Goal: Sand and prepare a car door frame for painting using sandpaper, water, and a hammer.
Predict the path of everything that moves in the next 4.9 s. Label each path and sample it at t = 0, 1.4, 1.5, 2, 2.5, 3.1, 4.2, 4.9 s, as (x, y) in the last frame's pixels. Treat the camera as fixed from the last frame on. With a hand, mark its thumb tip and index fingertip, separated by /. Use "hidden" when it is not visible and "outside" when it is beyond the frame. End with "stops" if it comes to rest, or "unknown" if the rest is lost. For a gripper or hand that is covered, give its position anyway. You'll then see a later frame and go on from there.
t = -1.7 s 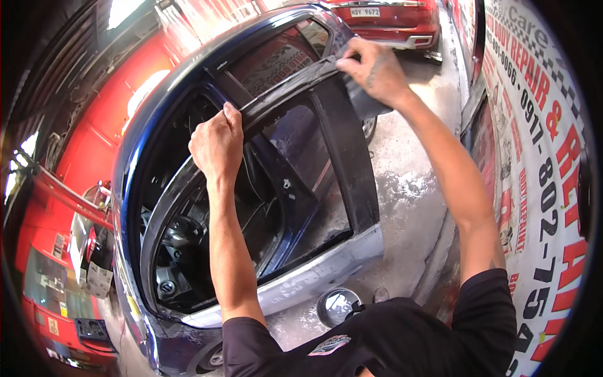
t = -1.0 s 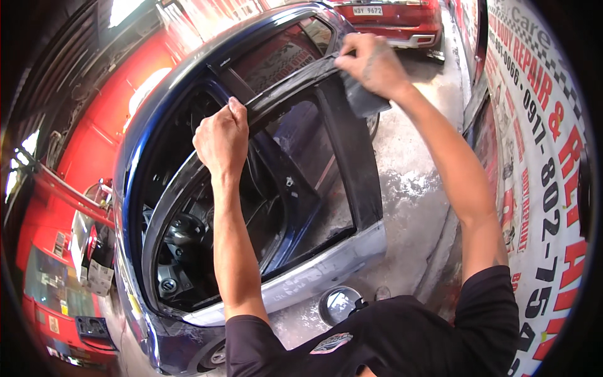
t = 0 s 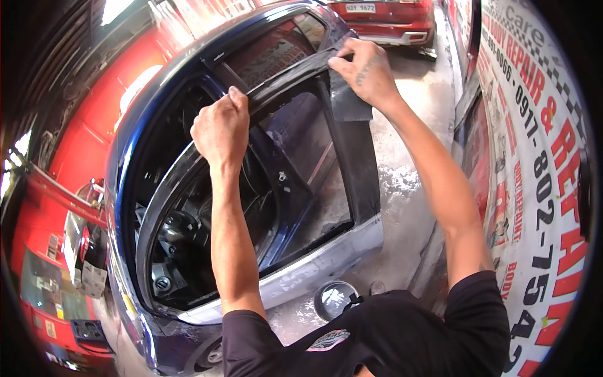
car door with grey panel and black window frame: (306, 270) (306, 270) (306, 270) (306, 270) (309, 270) (299, 276) (285, 275) (282, 286)
grey sandpaper sheet: (349, 98) (366, 75) (368, 74) (382, 189) (372, 193) (380, 187) (384, 257) (341, 305)
left hand: (236, 89)/(230, 110) (234, 91)/(230, 114) (233, 94)/(230, 116) (380, 73)/(365, 32) (395, 78)/(379, 35) (279, 231)/(258, 206) (292, 267)/(290, 249) (325, 311)/(324, 310)
right hand: (331, 60)/(342, 58) (329, 50)/(334, 43) (339, 44)/(345, 39) (368, 165)/(369, 166) (368, 165)/(371, 167) (389, 159)/(390, 159) (396, 237)/(396, 235) (345, 307)/(342, 309)

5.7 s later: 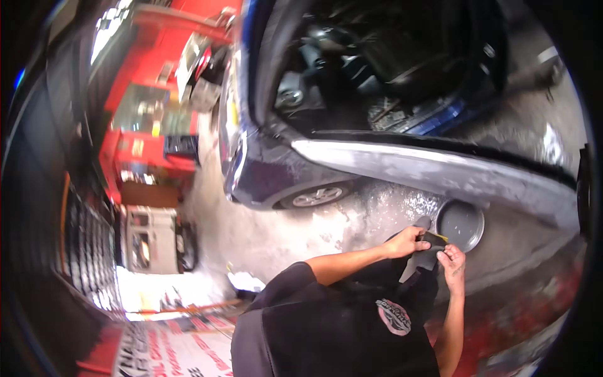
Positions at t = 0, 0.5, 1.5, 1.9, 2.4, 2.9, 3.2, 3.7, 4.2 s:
car door with grey panel and black window frame: (443, 174) (443, 174) (443, 174) (443, 174) (443, 174) (443, 174) (492, 184) (509, 190) (564, 182)
grey sandpaper sheet: (419, 258) (218, 149) (225, 144) (225, 144) hidden hidden hidden hidden hidden
dark sandpaper with yellow backing: (434, 241) (297, 171) (227, 129) (225, 133) hidden hidden hidden hidden hidden
hammer: hidden (212, 115) (233, 107) (220, 113) (196, 115) (545, 125) hidden hidden hidden
left hand: (427, 246)/(429, 243) (229, 144)/(230, 142) (243, 117)/(243, 120) (223, 120)/(225, 124) (223, 137)/(225, 134) (405, 126)/(414, 109) unknown
right hand: (438, 254)/(442, 250) (300, 170)/(304, 158) (238, 137)/(229, 130) (234, 143)/(227, 136) (212, 128)/(216, 105) (533, 134)/(555, 103) unknown

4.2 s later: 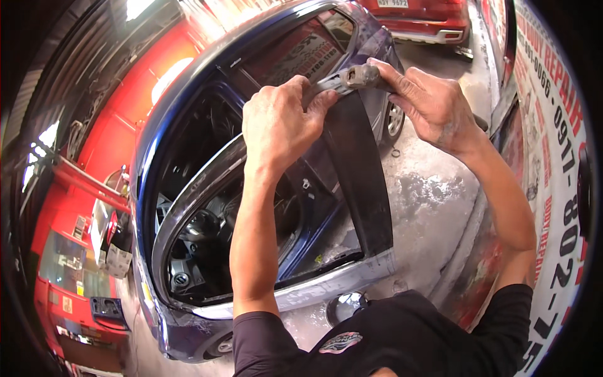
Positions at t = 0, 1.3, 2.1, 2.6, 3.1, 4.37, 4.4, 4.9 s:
car door with grey panel and black window frame: (316, 286) (331, 273) stops
hammer: (386, 85) (381, 75) (390, 51) (388, 46) (379, 46) (383, 61) (385, 60) (388, 55)
left hand: (334, 97)/(303, 98) (323, 90)/(309, 84) (320, 89)/(306, 82) (315, 87)/(304, 84) (312, 87)/(301, 84) (309, 83)/(298, 80) stops
right hand: (393, 98)/(370, 57) (392, 85)/(366, 50) (401, 66)/(381, 22) (389, 61)/(371, 20) (387, 58)/(367, 13) (391, 76)/(374, 35) (395, 73)/(380, 30) (387, 71)/(380, 25)

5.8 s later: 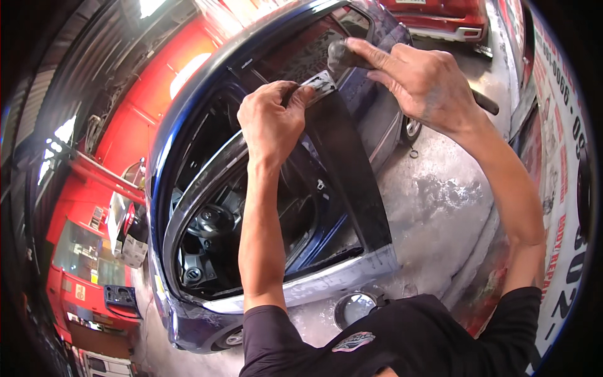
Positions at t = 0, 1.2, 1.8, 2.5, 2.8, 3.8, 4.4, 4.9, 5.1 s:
car door with grey panel and black window frame: (322, 282) (334, 284) (270, 305) (252, 313) (274, 300) stops
hammer: (375, 66) (419, 166) (377, 250) (241, 315) (199, 336) (162, 277) (165, 275) hidden hidden
left hand: (305, 88)/(294, 85) (320, 82)/(310, 99) (320, 269)/(318, 252) (247, 340)/(248, 338) (207, 349)/(207, 347) (164, 287)/(164, 289) (166, 284)/(164, 284) (151, 279)/(148, 278) (148, 277)/(146, 273)
right hand: (374, 75)/(349, 41) (416, 157)/(409, 147) (353, 265)/(348, 244) (241, 306)/(232, 295) (286, 293)/(279, 281) (310, 280)/(317, 263) (321, 287)/(326, 271) (297, 284)/(296, 271) (310, 285)/(311, 272)

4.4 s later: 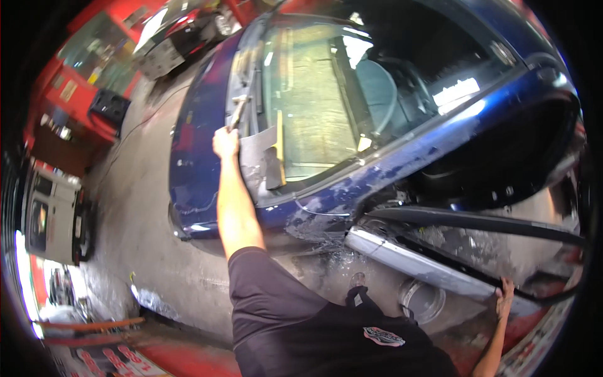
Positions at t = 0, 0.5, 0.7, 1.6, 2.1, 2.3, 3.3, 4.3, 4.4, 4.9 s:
dark sandpaper with yellow backing: (274, 168) (274, 168) (274, 168) (274, 168) (264, 169) (261, 166) (403, 283) (431, 331) (429, 314) (412, 294)
hammer: (236, 114) hidden hidden (248, 110) (248, 110) (248, 110) (248, 110) hidden hidden hidden
left hand: (237, 130)/(229, 129) (216, 108)/(208, 102) (239, 103)/(235, 93) (256, 192)/(247, 184) (263, 175)/(252, 170) (252, 168)/(247, 169) (366, 286)/(370, 283) (422, 323)/(420, 323) (415, 309)/(414, 306) (399, 288)/(409, 286)
right hand: (497, 290)/(503, 279) (495, 281)/(501, 267) (499, 287)/(505, 275) (496, 281)/(503, 269) (498, 292)/(504, 279) (497, 290)/(504, 278) (411, 278)/(407, 265) (424, 335)/(429, 332) (426, 322)/(430, 318) (413, 291)/(411, 289)

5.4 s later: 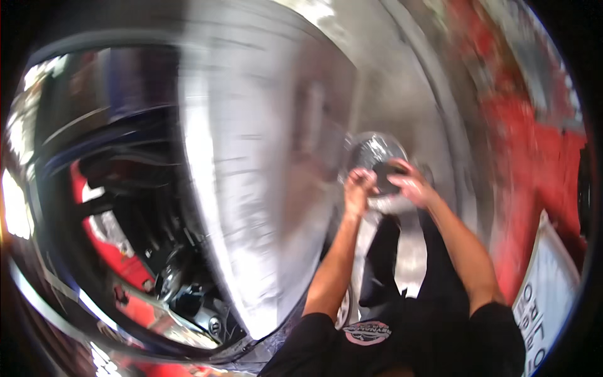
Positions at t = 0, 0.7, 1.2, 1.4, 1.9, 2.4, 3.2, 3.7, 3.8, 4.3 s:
car door with grey panel and black window frame: (245, 170) (245, 170) (288, 182) (284, 179) (288, 184) stops
dark sandpaper with yellow backing: (384, 178) (403, 51) hidden hidden hidden hidden hidden hidden hidden hidden
left hand: (373, 175)/(366, 172) (77, 291)/(48, 294) (42, 274)/(52, 272) (42, 272)/(54, 271) (43, 284)/(60, 287) (45, 294)/(54, 290) (212, 166)/(229, 161) (217, 171)/(234, 169) stops
right hand: (391, 178)/(386, 161) (412, 60)/(405, 42) unknown

